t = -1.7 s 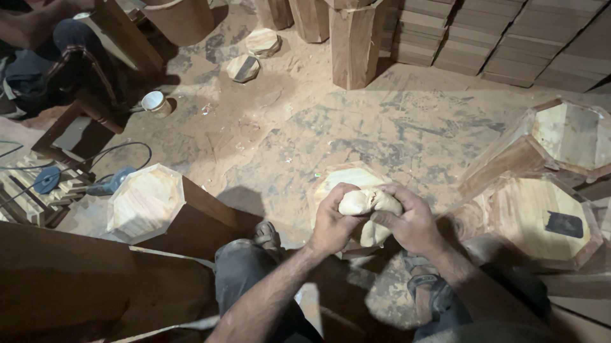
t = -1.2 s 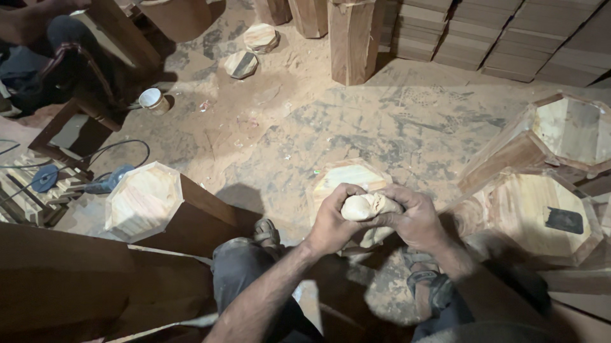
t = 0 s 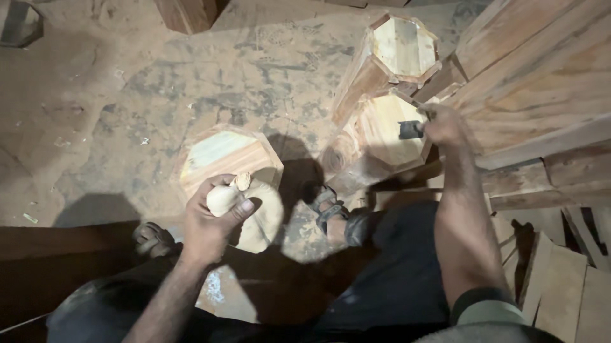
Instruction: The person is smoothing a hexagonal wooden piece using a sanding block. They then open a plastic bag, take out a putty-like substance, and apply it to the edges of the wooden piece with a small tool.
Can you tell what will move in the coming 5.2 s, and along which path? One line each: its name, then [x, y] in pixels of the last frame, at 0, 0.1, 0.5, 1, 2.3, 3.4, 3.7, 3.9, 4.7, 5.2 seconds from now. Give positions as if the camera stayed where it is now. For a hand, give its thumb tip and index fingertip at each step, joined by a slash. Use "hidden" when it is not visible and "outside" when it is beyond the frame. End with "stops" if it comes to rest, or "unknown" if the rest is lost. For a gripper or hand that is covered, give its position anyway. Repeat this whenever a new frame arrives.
plastic bag of beige putty: [248, 212] [252, 211] [260, 205] [253, 204] [262, 197] [284, 235] [287, 225] [275, 215] [218, 205] [219, 174]
small dark metal scraper: [411, 130] [411, 130] [411, 130] [452, 133] [445, 171] [343, 205] [321, 179] [398, 122] [394, 137] [394, 137]
left hand: [251, 204]/[239, 187] [256, 204]/[247, 185] [262, 199]/[255, 190] [256, 199]/[247, 193] [264, 184]/[258, 175] [289, 229]/[273, 215] [284, 214]/[268, 204] [270, 199]/[256, 191] [157, 169]/[173, 140] [184, 188]/[208, 133]
right hand: [415, 129]/[418, 107] [411, 137]/[412, 111] [406, 130]/[419, 115] [437, 130]/[444, 131] [422, 169]/[424, 169] [353, 203]/[347, 191] [331, 174]/[335, 155] [395, 118]/[404, 105] [230, 250]/[212, 208] [235, 224]/[249, 144]

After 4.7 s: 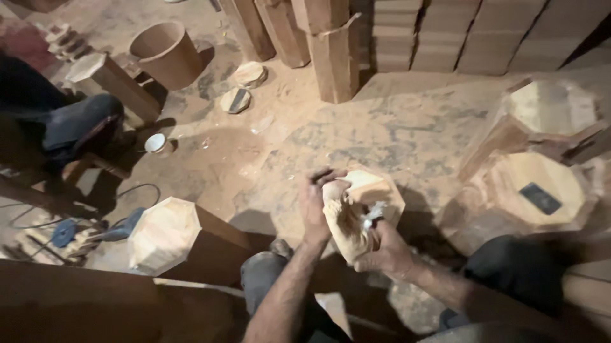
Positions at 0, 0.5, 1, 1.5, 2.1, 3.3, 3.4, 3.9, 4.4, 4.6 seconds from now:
plastic bag of beige putty: [349, 225] [356, 198] [360, 199] [365, 206] [364, 200] [384, 208] [386, 209] [390, 213] [375, 213] [360, 213]
left hand: [316, 187]/[328, 171] [334, 200]/[353, 168] [362, 221]/[360, 170] [396, 233]/[382, 200] [383, 212]/[375, 189] [385, 218]/[372, 206] [386, 220]/[374, 206] [380, 228]/[378, 210] [384, 226]/[381, 203] [374, 227]/[361, 190]
right hand: [353, 263]/[342, 230] [361, 242]/[381, 182] [361, 240]/[367, 197] [381, 235]/[381, 217] [368, 244]/[367, 213] [376, 243]/[382, 179] [376, 241]/[381, 189] [378, 230]/[381, 205] [382, 238]/[393, 170] [372, 242]/[398, 174]

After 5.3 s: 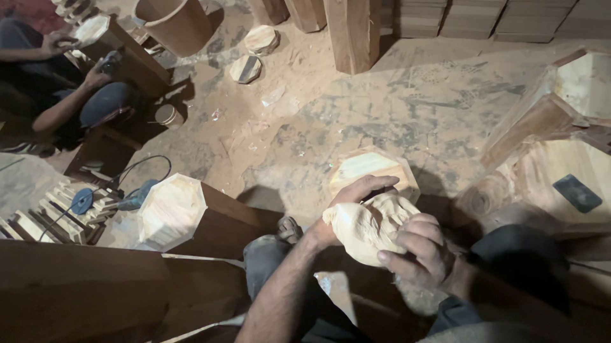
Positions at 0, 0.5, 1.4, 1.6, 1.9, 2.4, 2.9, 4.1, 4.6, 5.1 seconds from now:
plastic bag of beige putty: [374, 227] [383, 207] hidden hidden hidden [322, 200] [333, 205] [320, 192] [332, 196] [346, 199]
small dark metal scraper: [577, 193] [577, 193] hidden hidden hidden hidden [550, 192] [390, 180] [373, 200] [379, 205]
left hand: [387, 230]/[392, 183] [372, 227]/[385, 160] unknown
right hand: [388, 254]/[383, 253] [387, 225]/[408, 174] unknown

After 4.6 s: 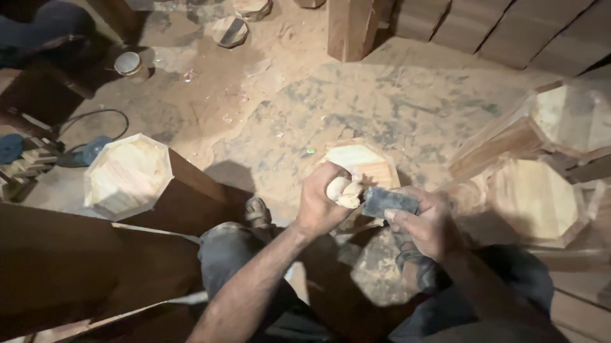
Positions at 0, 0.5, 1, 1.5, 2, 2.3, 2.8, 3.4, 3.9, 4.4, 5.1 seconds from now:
plastic bag of beige putty: [346, 192] [360, 198] [366, 200] [363, 205] [354, 204] [348, 191] [393, 220] [539, 217] [535, 197] stops
small dark metal scraper: [390, 203] [386, 212] [386, 216] [386, 219] [376, 224] [394, 218] [402, 186] [431, 169] [497, 165] [389, 180] [365, 174]
left hand: [361, 191]/[348, 181] [359, 199]/[352, 189] [359, 204]/[368, 184] [365, 208]/[358, 196] [355, 201]/[354, 195] [345, 185]/[341, 175] [372, 194]/[366, 178] [480, 173]/[480, 167] [371, 170]/[414, 182] [312, 202]/[326, 145] [323, 230]/[307, 161]
right hand: [393, 214]/[386, 201] [382, 223]/[374, 209] [382, 227]/[372, 213] [384, 230]/[374, 216] [379, 231]/[367, 220] [399, 228]/[388, 205] [407, 197]/[406, 172] [426, 179]/[435, 159] [497, 178]/[506, 152] [399, 188]/[393, 169] [370, 178]/[365, 158]

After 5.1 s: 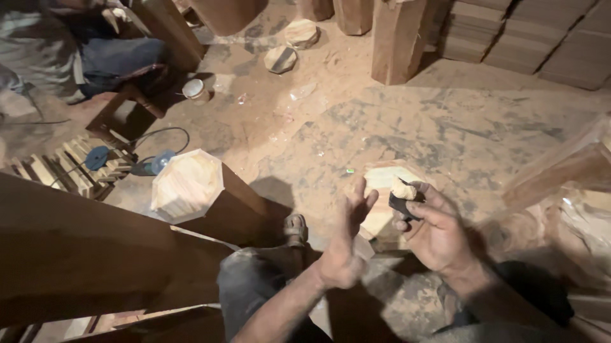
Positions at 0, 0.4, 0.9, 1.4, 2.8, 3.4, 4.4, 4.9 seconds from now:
small dark metal scraper: [406, 200] [414, 208] [420, 217] [491, 218] [398, 240] [390, 237] [419, 242] [428, 236]
left hand: [360, 253]/[347, 184] [316, 202]/[360, 172] [332, 201]/[372, 178] [338, 185]/[343, 186] [383, 251]/[379, 202] [377, 255]/[375, 200] [371, 257]/[362, 204] [374, 243]/[375, 194]
right hand: [411, 204]/[406, 184] [420, 215]/[418, 193] [427, 221]/[419, 196] [498, 221]/[487, 204] [417, 256]/[396, 245] [394, 242]/[384, 240] [431, 245]/[412, 234] [408, 236]/[398, 226]

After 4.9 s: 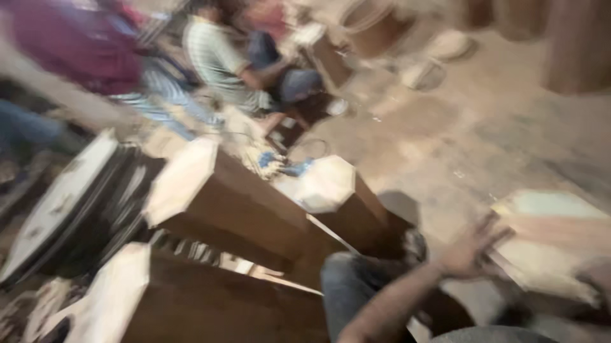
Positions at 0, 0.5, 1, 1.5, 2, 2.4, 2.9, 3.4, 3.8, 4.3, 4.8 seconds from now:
small dark metal scraper: outside outside outside [555, 268] [560, 269] [528, 257] [524, 267] [569, 270] outside [604, 284] outside
left hand: [519, 280]/[526, 221] [530, 280]/[535, 219] [515, 297]/[523, 229] [544, 304]/[535, 229] [543, 297]/[538, 229] [540, 292]/[539, 226] [537, 297]/[533, 227] [535, 295]/[529, 230] [529, 303]/[523, 234] [519, 298]/[516, 236] [509, 296]/[516, 235]
right hand: [578, 286]/[561, 270] [512, 233]/[504, 220] outside [593, 288]/[549, 267] outside/[557, 267] [554, 280]/[533, 272] [543, 287]/[530, 281] [582, 284]/[564, 279] outside/[604, 271] outside/[603, 278] outside

